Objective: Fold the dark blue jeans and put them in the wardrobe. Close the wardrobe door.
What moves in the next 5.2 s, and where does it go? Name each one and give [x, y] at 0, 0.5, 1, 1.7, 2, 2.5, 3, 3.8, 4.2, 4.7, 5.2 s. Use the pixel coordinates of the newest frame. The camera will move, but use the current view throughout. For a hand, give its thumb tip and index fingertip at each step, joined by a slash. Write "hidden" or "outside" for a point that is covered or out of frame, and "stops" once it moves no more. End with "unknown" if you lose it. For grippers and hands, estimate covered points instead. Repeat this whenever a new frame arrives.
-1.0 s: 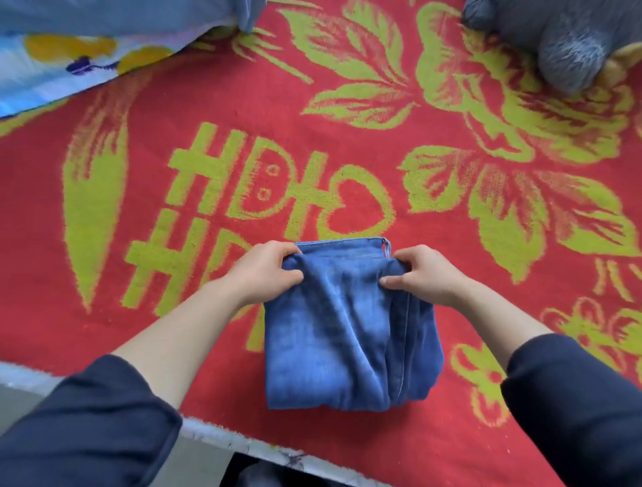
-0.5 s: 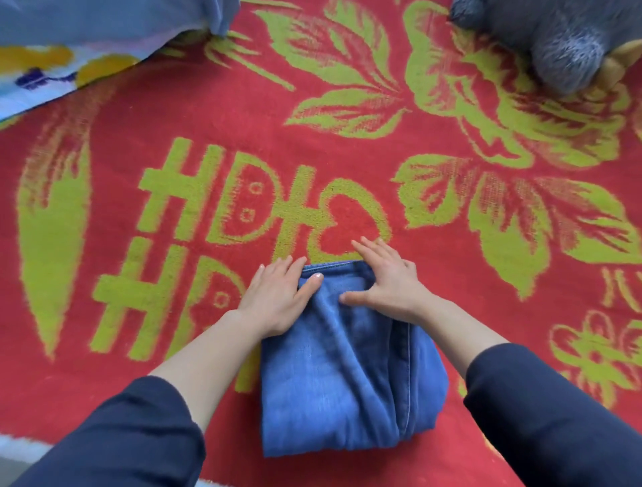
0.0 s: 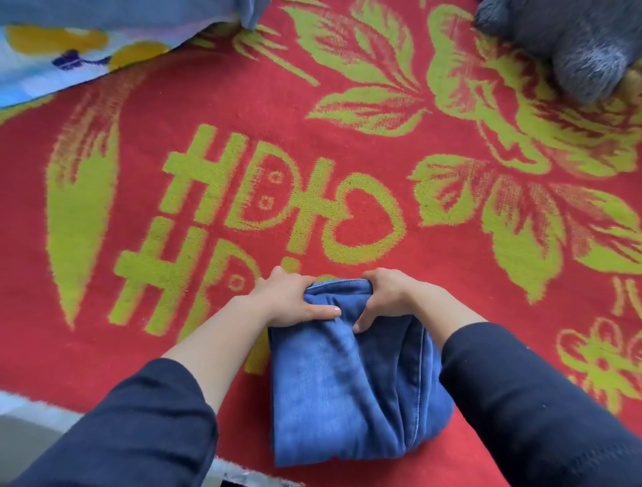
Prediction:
dark blue jeans: [355, 377] outside outside hidden outside outside outside hidden hidden hidden hidden
left hand: [339, 313]/[319, 297] [291, 479]/[283, 440] outside unknown
right hand: [354, 329]/[361, 297] [350, 463]/[353, 416] outside unknown

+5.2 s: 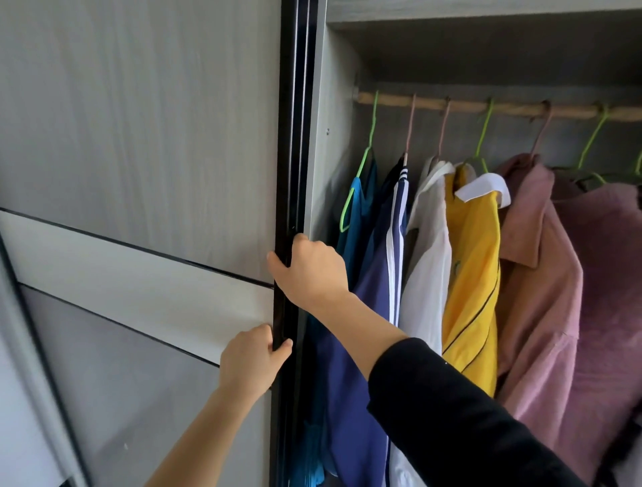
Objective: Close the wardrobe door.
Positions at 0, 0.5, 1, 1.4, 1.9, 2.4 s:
grey sliding wardrobe door with white stripe: [145, 241] [203, 250] [393, 319] [554, 352] outside outside
left hand: [287, 335]/[263, 353] [336, 352]/[313, 370] [498, 406]/[483, 431] outside outside outside
right hand: [272, 249]/[298, 262] [329, 261]/[361, 277] [522, 305]/[539, 314] outside outside outside

